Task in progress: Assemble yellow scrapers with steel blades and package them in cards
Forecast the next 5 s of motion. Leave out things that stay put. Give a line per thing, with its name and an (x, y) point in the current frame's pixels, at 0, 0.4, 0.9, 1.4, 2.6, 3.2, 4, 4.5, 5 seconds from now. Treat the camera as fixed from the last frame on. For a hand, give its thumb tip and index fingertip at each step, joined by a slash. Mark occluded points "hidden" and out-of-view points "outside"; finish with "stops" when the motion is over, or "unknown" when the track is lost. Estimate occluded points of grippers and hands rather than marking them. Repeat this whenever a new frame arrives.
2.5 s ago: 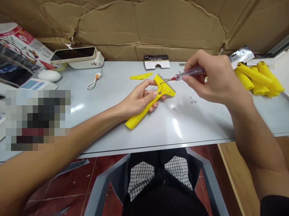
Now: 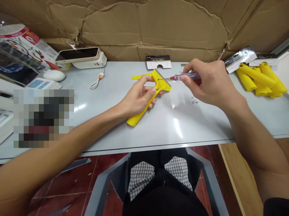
yellow scraper with fitted blade: (149, 100) (149, 100) (150, 101) (150, 100) (151, 99) (157, 94) (160, 93) (170, 87) (169, 86)
clear-handled screwdriver with red collar: (182, 77) (180, 77) (179, 79) (180, 82) (195, 84) (189, 93) (189, 93) hidden hidden
left hand: (161, 91)/(157, 84) (161, 92)/(155, 85) (161, 92)/(156, 86) (160, 96)/(157, 83) (162, 87)/(163, 85) (159, 85)/(155, 77) (164, 91)/(159, 83) (152, 63)/(146, 60) unknown
right hand: (180, 77)/(181, 77) (182, 79)/(178, 78) (180, 85)/(178, 79) (180, 85)/(179, 88) (196, 87)/(194, 85) (153, 108)/(157, 109) (150, 108)/(159, 104) (166, 97)/(165, 90) (166, 97)/(166, 92)

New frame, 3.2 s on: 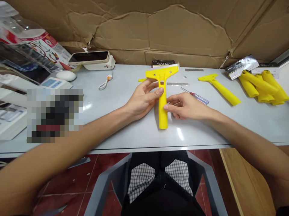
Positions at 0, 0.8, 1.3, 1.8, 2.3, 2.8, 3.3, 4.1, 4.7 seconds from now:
yellow scraper with fitted blade: (163, 97) (165, 96) (175, 91) (174, 89) (174, 90) (173, 91) (182, 81) (199, 67) (186, 78)
black and white packaging card: (163, 64) (163, 64) (163, 64) (163, 64) (163, 65) (162, 63) (155, 54) (176, 101) (180, 102)
left hand: (166, 89)/(162, 81) (170, 94)/(165, 87) (158, 67)/(153, 64) unknown
right hand: (159, 110)/(162, 111) (156, 110)/(164, 107) (171, 100)/(170, 93) (171, 100)/(171, 95) (171, 100)/(171, 96) (170, 100)/(170, 97) (180, 90)/(179, 88) (184, 71)/(196, 66) (178, 81)/(188, 76)

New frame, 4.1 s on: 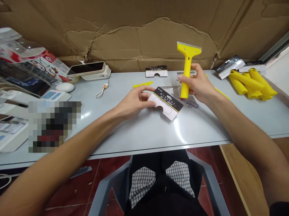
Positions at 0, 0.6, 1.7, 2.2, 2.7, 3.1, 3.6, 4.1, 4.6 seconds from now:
yellow scraper with fitted blade: (187, 70) (175, 82) (164, 101) (162, 109) (159, 109) (160, 107) (161, 112) (163, 110) (170, 113)
clear-handled screwdriver with red collar: (185, 102) (185, 102) (185, 102) (185, 102) (185, 102) (185, 102) (186, 96) (187, 93) (187, 95)
black and white packaging card: (166, 103) (169, 104) (164, 100) (163, 102) (155, 93) (151, 91) (153, 95) (157, 93) (164, 99)
left hand: (158, 105)/(156, 94) (166, 107)/(164, 101) (163, 107)/(157, 95) (162, 106)/(157, 90) (156, 98)/(149, 84) (153, 95)/(144, 85) (156, 101)/(152, 92) (158, 98)/(158, 95) (164, 107)/(166, 100)
right hand: (173, 75)/(185, 69) (168, 84)/(178, 80) (159, 94)/(170, 93) (167, 81)/(174, 83) (166, 79)/(169, 84) (159, 115)/(157, 100) (171, 105)/(168, 101) (187, 96)/(184, 95) (175, 97)/(176, 95)

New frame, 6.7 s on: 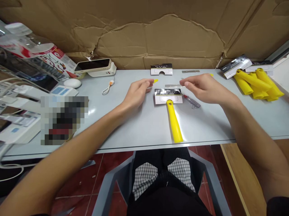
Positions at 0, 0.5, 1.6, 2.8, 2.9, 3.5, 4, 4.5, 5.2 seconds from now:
yellow scraper with fitted blade: (172, 113) (172, 113) (174, 115) (274, 90) (268, 78) (237, 86) (234, 81) stops
black and white packaging card: (168, 96) (168, 96) (170, 96) (251, 71) (245, 64) (229, 69) stops
yellow scraper body without blade: (212, 76) (212, 76) (212, 76) (212, 76) (212, 76) (212, 76) (212, 76) (186, 96) (167, 117)
left hand: (150, 83)/(155, 81) (153, 115)/(151, 106) (156, 118)/(154, 105) (149, 117)/(149, 108) (149, 117)/(149, 108) (149, 118)/(149, 109) (150, 118)/(149, 109) (155, 104)/(153, 89) (162, 102)/(164, 95)
right hand: (181, 85)/(179, 88) (185, 120)/(179, 110) (162, 108)/(166, 101) (259, 82)/(251, 75) (254, 71)/(250, 64) (228, 73)/(232, 79) (216, 86)/(219, 83) (184, 103)/(187, 91) (188, 101)/(186, 99)

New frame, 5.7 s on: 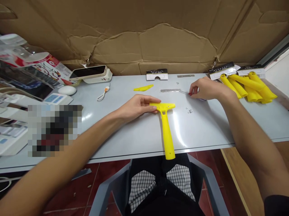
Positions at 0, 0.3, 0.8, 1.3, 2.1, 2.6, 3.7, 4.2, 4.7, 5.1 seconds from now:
yellow scraper body without blade: (166, 128) (169, 125) (162, 121) (162, 118) (161, 121) (163, 123) (170, 117) stops
left hand: (159, 108)/(161, 103) (159, 108)/(160, 99) (156, 99)/(155, 91) (158, 99)/(159, 100) (159, 100)/(161, 101) (163, 104)/(160, 105) (125, 72)/(138, 79) (125, 75)/(136, 78) (133, 76)/(141, 82) (149, 94)/(149, 91)
right hand: (194, 97)/(191, 96) (182, 88)/(183, 91) (159, 109)/(163, 104) (174, 91)/(172, 89) (178, 91)/(177, 91) (177, 89)/(177, 93) (200, 60)/(185, 75) (197, 66)/(184, 80) (191, 73)/(183, 81) (180, 87)/(179, 87)

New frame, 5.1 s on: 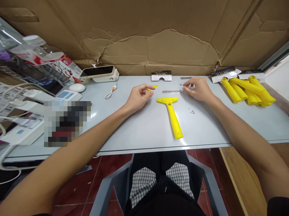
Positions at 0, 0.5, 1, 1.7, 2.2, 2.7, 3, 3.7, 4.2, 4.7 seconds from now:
yellow scraper body without blade: (173, 116) (173, 116) (173, 116) (173, 116) (173, 116) (173, 116) (173, 116) (175, 108) (175, 100) (174, 101)
steel blade strip: (172, 91) (171, 91) (166, 91) (167, 94) (168, 91) (168, 92) (166, 92) (162, 90) (162, 84) (165, 88)
left hand: (154, 93)/(154, 90) (157, 99)/(159, 97) (156, 91)/(158, 90) (158, 91)/(157, 93) (163, 92)/(160, 91) (162, 96)/(160, 93) (160, 94)/(158, 93) (155, 93)/(154, 94) (154, 90)/(151, 90) (156, 90)/(152, 88)
right hand: (183, 88)/(182, 88) (179, 90)/(177, 93) (176, 86)/(173, 91) (173, 92)/(174, 93) (173, 94)/(174, 92) (174, 93)/(176, 90) (174, 90)/(177, 90) (170, 107)/(176, 107) (171, 101)/(178, 101) (170, 102)/(177, 101)

